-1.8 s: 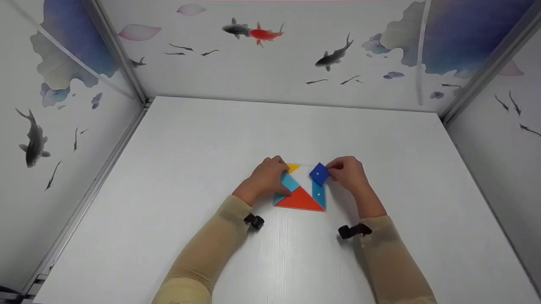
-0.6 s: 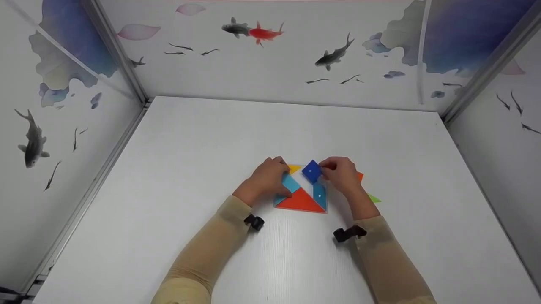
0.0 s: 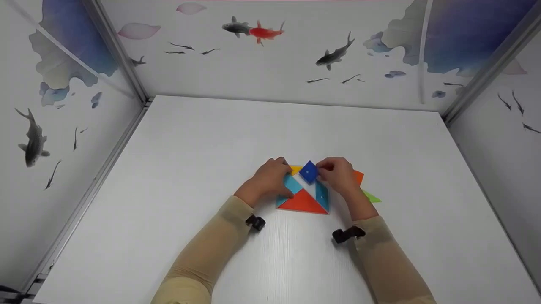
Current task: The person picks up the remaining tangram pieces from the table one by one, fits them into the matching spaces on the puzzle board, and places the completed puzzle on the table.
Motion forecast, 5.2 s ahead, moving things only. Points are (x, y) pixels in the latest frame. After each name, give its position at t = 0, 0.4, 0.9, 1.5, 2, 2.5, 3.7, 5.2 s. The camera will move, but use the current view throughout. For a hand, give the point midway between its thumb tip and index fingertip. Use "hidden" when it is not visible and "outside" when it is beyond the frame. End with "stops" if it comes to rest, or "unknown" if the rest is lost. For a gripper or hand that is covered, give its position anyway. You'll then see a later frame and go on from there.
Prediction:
right hand: (321, 169) (318, 169) (316, 170) (314, 171) (314, 172) (314, 173) (314, 174) (312, 177)

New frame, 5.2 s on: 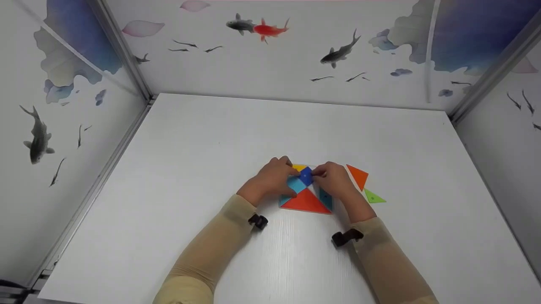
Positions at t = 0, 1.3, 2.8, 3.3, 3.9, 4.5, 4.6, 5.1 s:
right hand: (315, 176) (323, 170) (350, 163) (357, 166) (363, 175) (369, 190) (371, 191) (373, 194)

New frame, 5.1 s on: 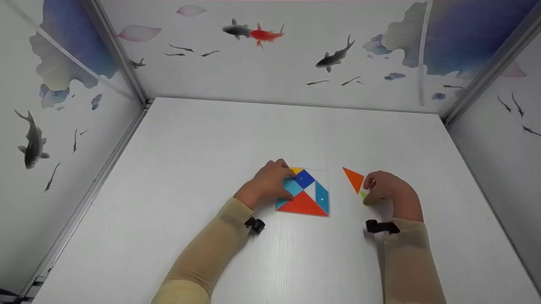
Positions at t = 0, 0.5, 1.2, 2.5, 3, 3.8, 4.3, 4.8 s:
small green triangle tangram piece: (366, 198) (365, 196) (366, 196) (370, 199) (363, 194) (355, 192) (350, 191) (346, 190)
right hand: (368, 196) (369, 196) (371, 196) (371, 195) (367, 190) (359, 188) (355, 187) (351, 187)

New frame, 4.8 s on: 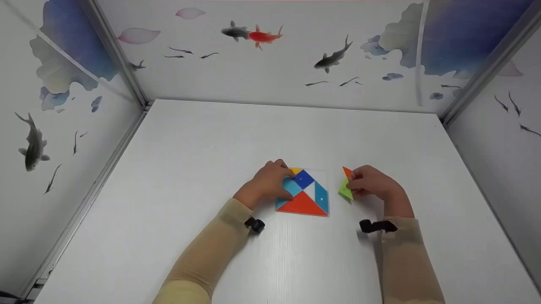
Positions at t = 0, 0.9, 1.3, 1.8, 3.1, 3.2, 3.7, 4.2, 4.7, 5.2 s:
small green triangle tangram piece: (345, 190) (331, 185) (326, 184) (320, 184) (310, 189) stops
right hand: (350, 187) (337, 181) (332, 180) (326, 181) (316, 184) stops

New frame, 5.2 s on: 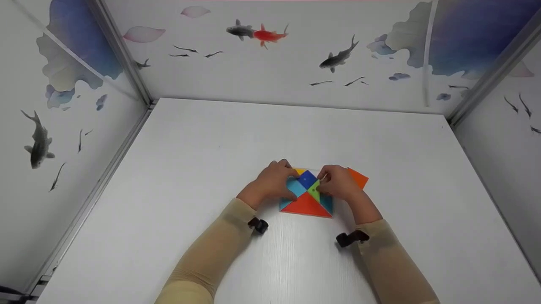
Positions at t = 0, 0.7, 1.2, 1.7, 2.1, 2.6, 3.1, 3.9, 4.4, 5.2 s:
right hand: (320, 184) (321, 185) (321, 184) (321, 185) (321, 184) (320, 183) (323, 178) (339, 167) (347, 165) (357, 167)

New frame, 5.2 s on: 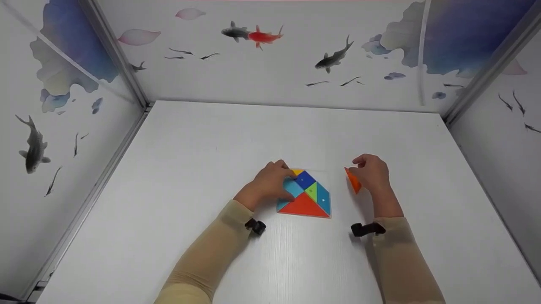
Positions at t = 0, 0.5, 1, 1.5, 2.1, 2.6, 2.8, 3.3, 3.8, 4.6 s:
right hand: (354, 167) (358, 171) (359, 177) (359, 180) (359, 181) (359, 178) (359, 177) (358, 178) (357, 179) (358, 170)

